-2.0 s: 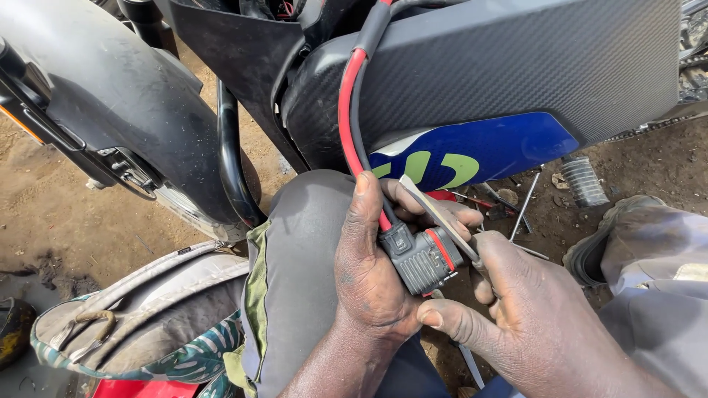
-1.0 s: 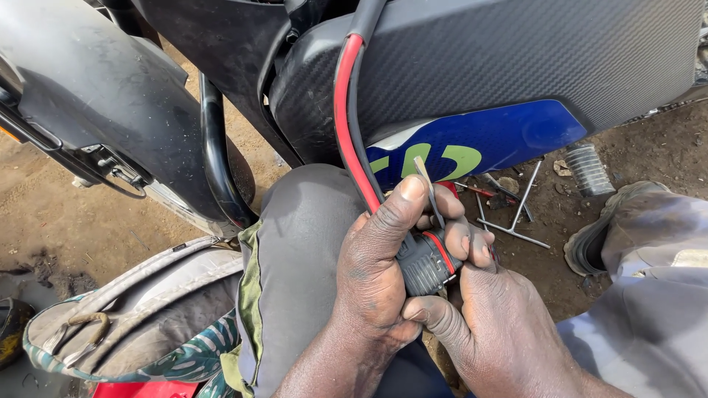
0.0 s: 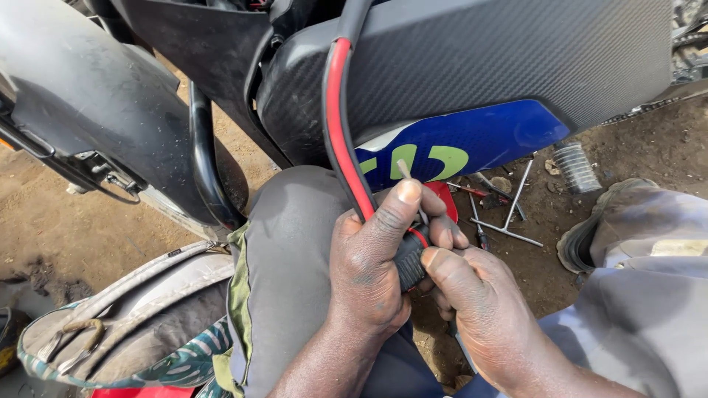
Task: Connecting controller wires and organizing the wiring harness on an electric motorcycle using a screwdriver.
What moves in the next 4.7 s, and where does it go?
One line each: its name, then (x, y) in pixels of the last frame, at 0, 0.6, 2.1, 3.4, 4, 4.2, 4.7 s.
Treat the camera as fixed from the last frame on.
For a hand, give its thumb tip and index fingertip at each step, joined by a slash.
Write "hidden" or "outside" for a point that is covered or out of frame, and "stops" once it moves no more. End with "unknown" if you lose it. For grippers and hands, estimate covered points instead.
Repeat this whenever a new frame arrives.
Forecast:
flat screwdriver with red handle: (418, 205) (573, 183) (434, 280) (493, 269) (480, 270) (480, 271) (472, 268)
red and black power cable with plug: (345, 164) (337, 159) (350, 163) (331, 172) (335, 170) (335, 171) (344, 172)
left hand: (411, 188)/(440, 212) (388, 170)/(436, 183) (403, 181)/(428, 236) (371, 178)/(405, 223) (381, 179)/(410, 225) (380, 179)/(409, 227) (393, 181)/(415, 238)
right hand: (433, 254)/(440, 292) (507, 227)/(516, 255) (565, 396)/(590, 378) (514, 281)/(548, 335) (502, 284)/(544, 331) (501, 285)/(543, 331) (493, 283)/(532, 328)

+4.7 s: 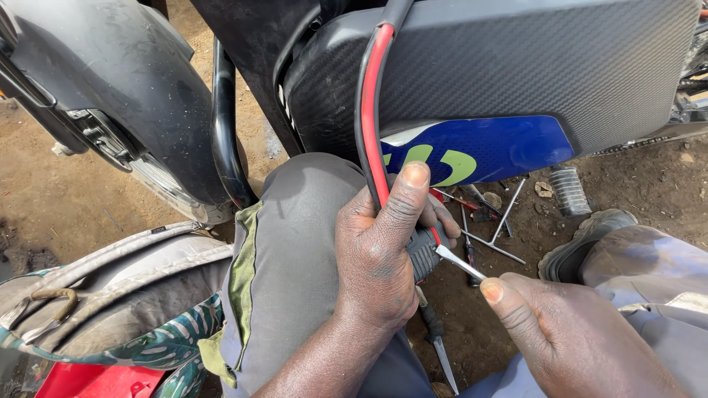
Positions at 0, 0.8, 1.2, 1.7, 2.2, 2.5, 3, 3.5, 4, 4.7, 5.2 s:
flat screwdriver with red handle: (471, 270) (548, 268) (506, 278) (557, 254) (613, 237) (569, 220) (594, 175) outside (674, 171) (662, 218) (640, 236)
red and black power cable with plug: (373, 155) (369, 128) (387, 122) (412, 98) (431, 100) (431, 8) (455, 146) (479, 66) (434, 72) (391, 80) (374, 91)
carbon-pattern side cover with blue decal: (487, 88) (487, 88) (487, 88) (487, 88) (487, 88) (566, 90) (523, 87) (503, 194) (495, 226) (486, 258) (473, 271)
left hand: (422, 168)/(434, 227) (412, 171)/(444, 217) (451, 184)/(491, 220) (531, 221)/(533, 192) (537, 213)/(571, 204) outside (564, 1)/outside outside outside (483, 7)/outside (477, 6)/(434, 3)
right hand: (490, 285)/(523, 332) (498, 284)/(502, 299) (472, 298)/(475, 308) (522, 254)/(486, 230) (544, 219)/(554, 193) (526, 212)/(532, 196) (585, 189)/(565, 166) (664, 155)/(650, 177) (615, 222)/(575, 230) (614, 263)/(549, 239) (593, 275)/(530, 279)

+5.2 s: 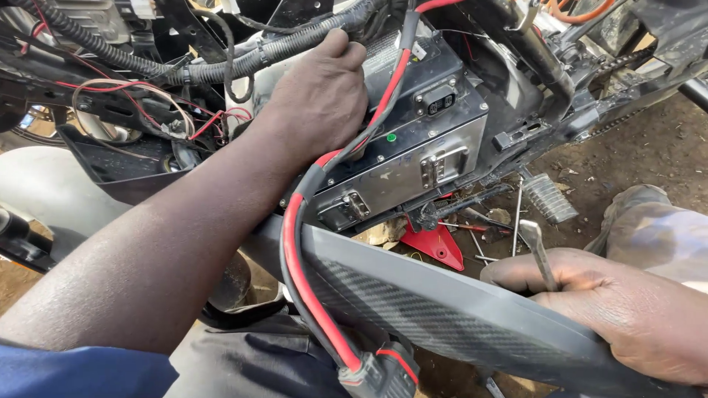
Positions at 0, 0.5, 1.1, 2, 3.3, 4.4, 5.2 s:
flat screwdriver with red handle: (544, 268) (533, 244) (539, 223) (517, 213) (501, 226) (496, 228) (524, 237)
red and black power cable with plug: (302, 190) (295, 185) (297, 180) (304, 168) (300, 167) (296, 169) (290, 170)
carbon-pattern side cover with blue decal: (448, 318) (449, 308) (440, 303) (434, 299) (434, 303) (437, 302) (439, 241)
left hand: (358, 99)/(326, 107) (348, 96)/(337, 107) (345, 100)/(348, 75) (342, 82)/(360, 62) (332, 67)/(351, 43) (337, 68)/(349, 43) (345, 81)/(351, 58)
right hand: (507, 320)/(462, 333) (489, 303)/(486, 314) (487, 262)/(485, 281) (480, 264)/(477, 271) (479, 269)/(480, 280) (479, 273)/(482, 285) (481, 261)/(485, 287)

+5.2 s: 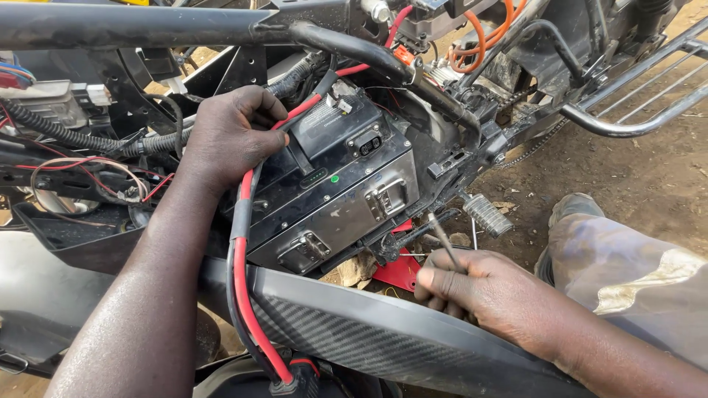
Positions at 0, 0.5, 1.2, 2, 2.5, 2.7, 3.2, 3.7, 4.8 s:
red and black power cable with plug: (241, 221) (256, 220) (267, 215) (262, 204) (255, 209) (263, 225) (297, 232) (304, 229) (333, 217)
left hand: (283, 140)/(285, 122) (295, 148)/(298, 127) (259, 120)/(257, 92) (257, 102)/(238, 76) (260, 100)/(236, 76) (279, 133)/(290, 107) (286, 150)/(302, 143) (292, 153)/(309, 151) (293, 149)/(308, 152)
right hand: (419, 278)/(427, 302) (460, 282)/(470, 289) (381, 146)/(377, 134) (345, 134)/(326, 112) (337, 156)/(311, 121) (334, 143)/(321, 117) (349, 133)/(355, 121) (336, 127)/(358, 120) (334, 128)/(338, 119)

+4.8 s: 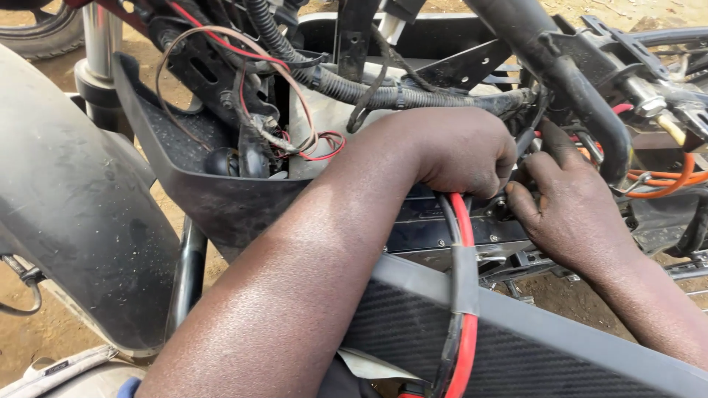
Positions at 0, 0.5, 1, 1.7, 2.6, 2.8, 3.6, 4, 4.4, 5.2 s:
red and black power cable with plug: (465, 276) (464, 274) (462, 265) (479, 229) (484, 274) (517, 318) (531, 326) stops
left hand: (481, 185)/(486, 195) (480, 182)/(478, 189) (490, 187)/(493, 190) (490, 187)/(490, 192) (515, 217)/(513, 214) (527, 244)/(493, 239) (534, 265)/(502, 244) (534, 265)/(503, 244) (533, 263)/(501, 241) (533, 256)/(497, 237)
right hand: (518, 183)/(527, 176) (508, 180)/(519, 172) (516, 187)/(528, 161) (515, 190)/(522, 163) (528, 185)/(535, 172) (521, 186)/(532, 159) (523, 186)/(529, 158) (521, 186)/(531, 159) (522, 186)/(531, 154) (522, 185)/(531, 162)

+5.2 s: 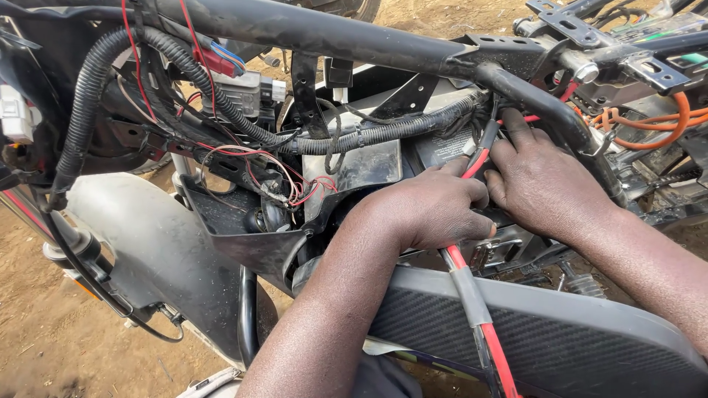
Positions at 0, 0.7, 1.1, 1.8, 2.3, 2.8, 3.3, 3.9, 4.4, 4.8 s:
left hand: (489, 234)/(469, 224) (489, 230)/(471, 222) (488, 233)/(468, 225) (391, 130)/(373, 118) (348, 108)/(350, 99) (297, 116)/(291, 102) (278, 139)/(295, 109) (301, 119)/(299, 111) (318, 102)/(301, 105) (319, 104)/(296, 100)
right hand: (492, 172)/(498, 149) (494, 174)/(499, 148) (495, 175)/(500, 150) (495, 174)/(503, 154) (497, 173)/(505, 152) (502, 178)/(508, 165) (350, 112)/(364, 108) (342, 109)/(363, 122) (346, 90)/(358, 115) (331, 97)/(350, 122)

